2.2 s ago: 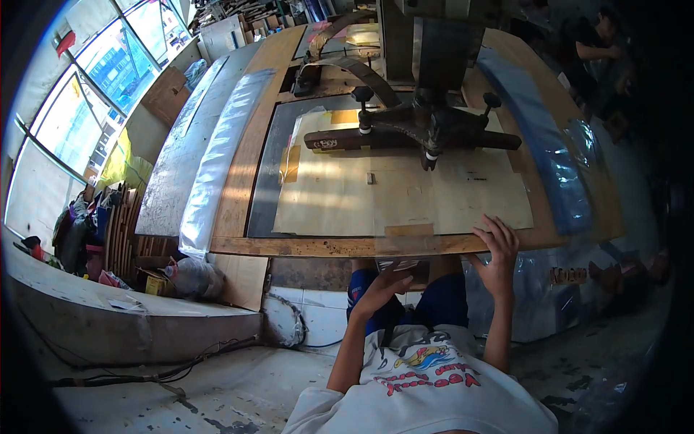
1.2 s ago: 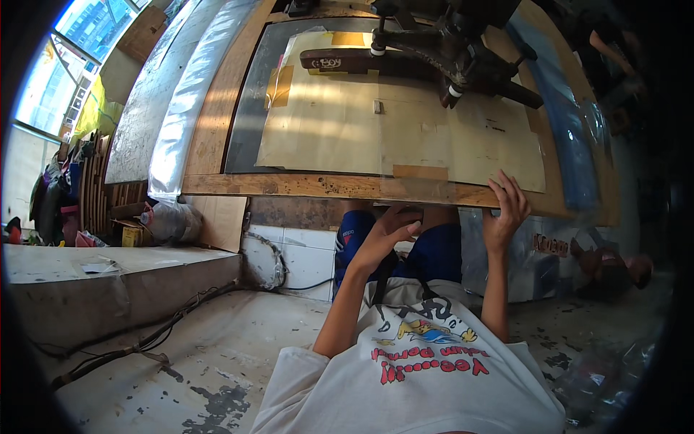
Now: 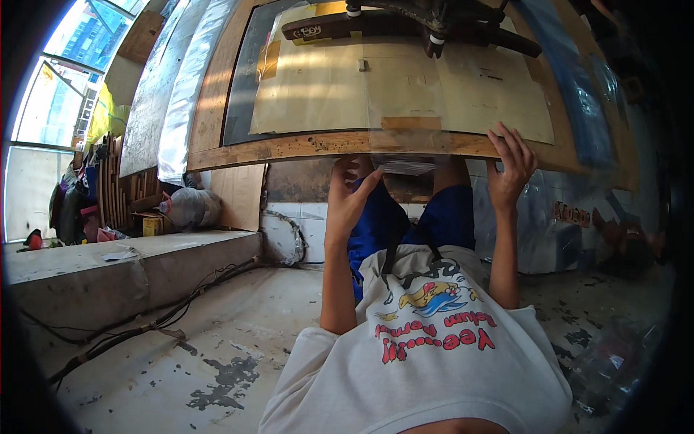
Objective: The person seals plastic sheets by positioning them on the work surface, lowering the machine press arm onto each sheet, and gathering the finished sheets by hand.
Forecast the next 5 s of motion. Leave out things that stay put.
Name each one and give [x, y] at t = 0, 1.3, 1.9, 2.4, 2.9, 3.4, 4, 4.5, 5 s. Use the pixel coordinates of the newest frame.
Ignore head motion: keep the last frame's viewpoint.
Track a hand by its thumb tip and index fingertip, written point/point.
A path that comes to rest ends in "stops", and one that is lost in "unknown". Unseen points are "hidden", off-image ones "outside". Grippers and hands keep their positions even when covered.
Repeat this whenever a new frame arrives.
clear plastic sheet: [408, 128] [437, 148] [433, 142] [436, 141] [500, 131] [656, 126] [577, 88] [559, 80] [566, 83]
left hand: [379, 169]/[357, 155] [418, 189]/[416, 187] [433, 174]/[435, 165] [426, 182]/[432, 170] [513, 144]/[519, 134] unknown
right hand: [493, 153]/[491, 128] [444, 98]/[440, 84] [425, 108]/[419, 80] [425, 102]/[420, 75] [542, 116]/[508, 111] [566, 165]/[569, 150] [600, 113]/[600, 110] [603, 123]/[606, 122] [609, 158]/[608, 152]

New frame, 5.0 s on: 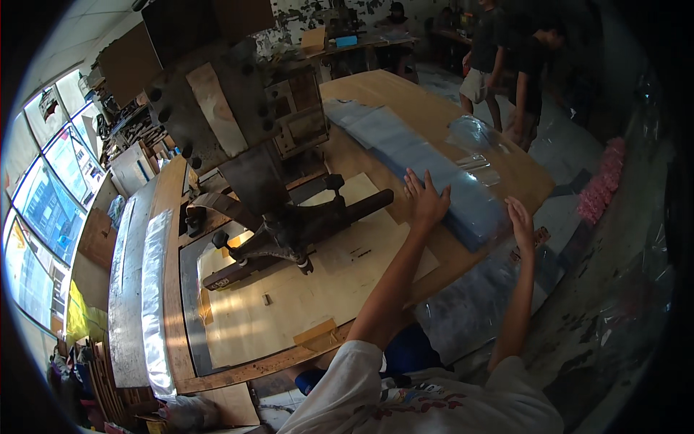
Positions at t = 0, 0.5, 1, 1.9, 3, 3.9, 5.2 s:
clear plastic sheet: [439, 179] [434, 176] [429, 169] hidden hidden hidden hidden
clear plastic sheet: hidden hidden hidden [156, 305] [263, 360] [334, 380] [353, 316]
left hand: [450, 182]/[425, 165] [452, 185]/[421, 170] [452, 189]/[423, 170] [174, 348]/[155, 350] [348, 399]/[337, 381] [344, 390]/[360, 382] [338, 342]/[332, 331]
right hand: [507, 203]/[505, 196] [495, 195]/[497, 191] [501, 232]/[510, 223] [528, 231]/[536, 224] [310, 373]/[297, 352] [387, 396]/[350, 359] [327, 316]/[317, 295]

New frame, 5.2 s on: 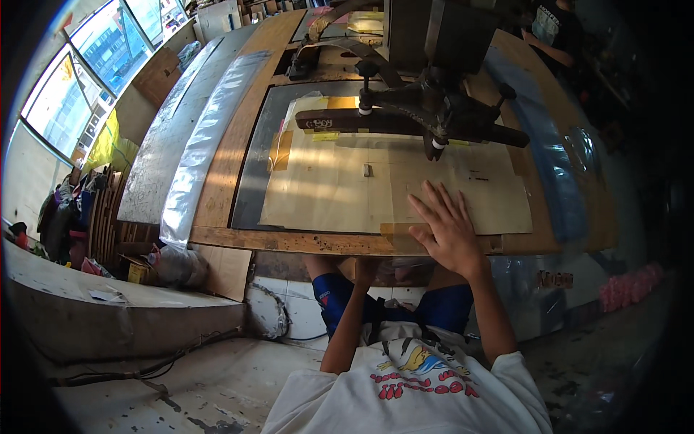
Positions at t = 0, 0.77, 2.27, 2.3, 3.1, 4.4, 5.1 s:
clear plastic sheet: [418, 233] [425, 214] [421, 212] [421, 212] [421, 218] [426, 217] [422, 226]
left hand: [377, 253]/[377, 238] [410, 258]/[411, 247] [253, 199]/[242, 185] [280, 204]/[274, 187] [425, 292]/[419, 283] [342, 89]/[350, 83] [360, 112]/[371, 98]
right hand: [415, 217]/[414, 190] [420, 200]/[425, 180] [424, 201]/[424, 179] [424, 201]/[424, 179] [419, 196]/[416, 172] [412, 210]/[409, 179] [403, 210]/[407, 180]

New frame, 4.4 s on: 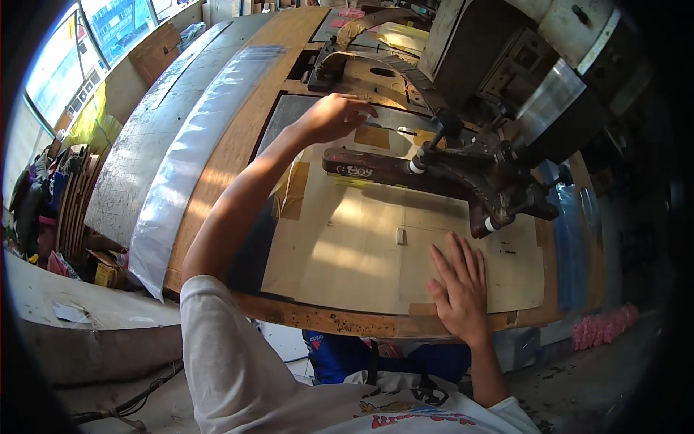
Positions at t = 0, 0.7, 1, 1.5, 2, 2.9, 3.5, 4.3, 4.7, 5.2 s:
clear plastic sheet: [436, 277] [432, 287] [425, 287] [427, 284] [435, 296] [428, 295] [426, 286] stops
left hand: [367, 116]/[377, 111] [383, 148]/[396, 133] [381, 146]/[392, 128] [385, 142]/[396, 126] [386, 146]/[406, 132] [377, 142]/[392, 124] [379, 135]/[396, 119] [381, 391]/[387, 380] [368, 336]/[365, 332] [368, 320]/[364, 317]
right hand: [433, 280]/[435, 245] [426, 282]/[432, 245] [424, 280]/[430, 245] [423, 275]/[430, 241] [451, 305]/[453, 291] [424, 319]/[428, 284] [439, 300]/[440, 285] [511, 288]/[510, 279] stops

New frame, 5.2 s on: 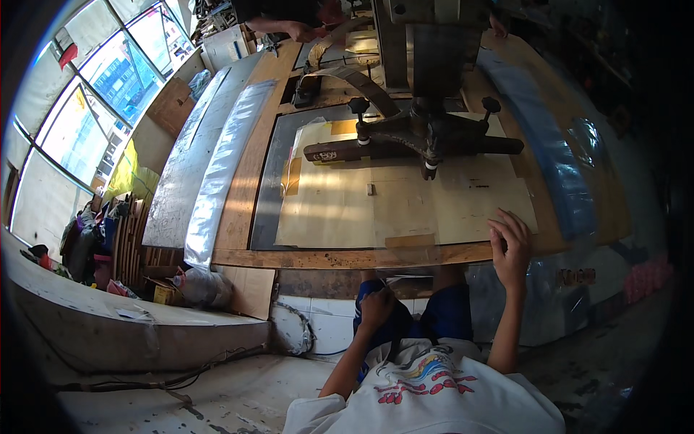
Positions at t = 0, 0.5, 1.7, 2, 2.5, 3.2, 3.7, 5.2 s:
clear plastic sheet: [408, 230] [408, 230] [408, 230] [408, 230] [408, 230] [412, 245] [410, 260] [436, 267]
left hand: [391, 290]/[388, 289] [391, 290]/[388, 290] [391, 290]/[387, 291] [392, 292]/[386, 292] [391, 282]/[376, 278] [383, 263]/[384, 268] [413, 291]/[417, 282] [451, 246]/[457, 246]
right hand: [494, 228]/[492, 220] [494, 228]/[492, 221] [493, 230]/[491, 221] [490, 233]/[490, 223] [490, 231]/[489, 222] [439, 229]/[434, 212] [430, 264]/[423, 246] [504, 264]/[507, 234]

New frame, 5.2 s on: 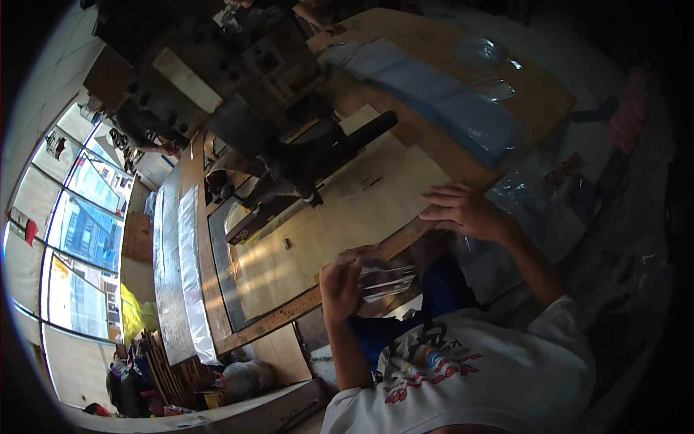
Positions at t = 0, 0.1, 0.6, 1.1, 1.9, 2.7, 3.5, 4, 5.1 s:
clear plastic sheet: [380, 271] [363, 248] [389, 82] [414, 71] [435, 106] hidden hidden hidden hidden
clear plastic sheet: hidden hidden hidden hidden hidden [188, 278] [183, 314] [194, 313] [276, 331]
left hand: [359, 255]/[367, 251] [343, 244]/[351, 240] [389, 55]/[380, 28] outside [399, 310]/[417, 287] [196, 315]/[189, 329] [172, 318]/[167, 330] [168, 298]/[169, 313] [330, 309]/[315, 311]
right hand: [441, 232]/[423, 204] [458, 185]/[450, 170] [497, 92]/[468, 76] [515, 102]/[511, 102] [504, 85]/[505, 76] [550, 94]/[534, 87] [337, 267]/[326, 261] [344, 263]/[332, 252] [327, 336]/[308, 307]

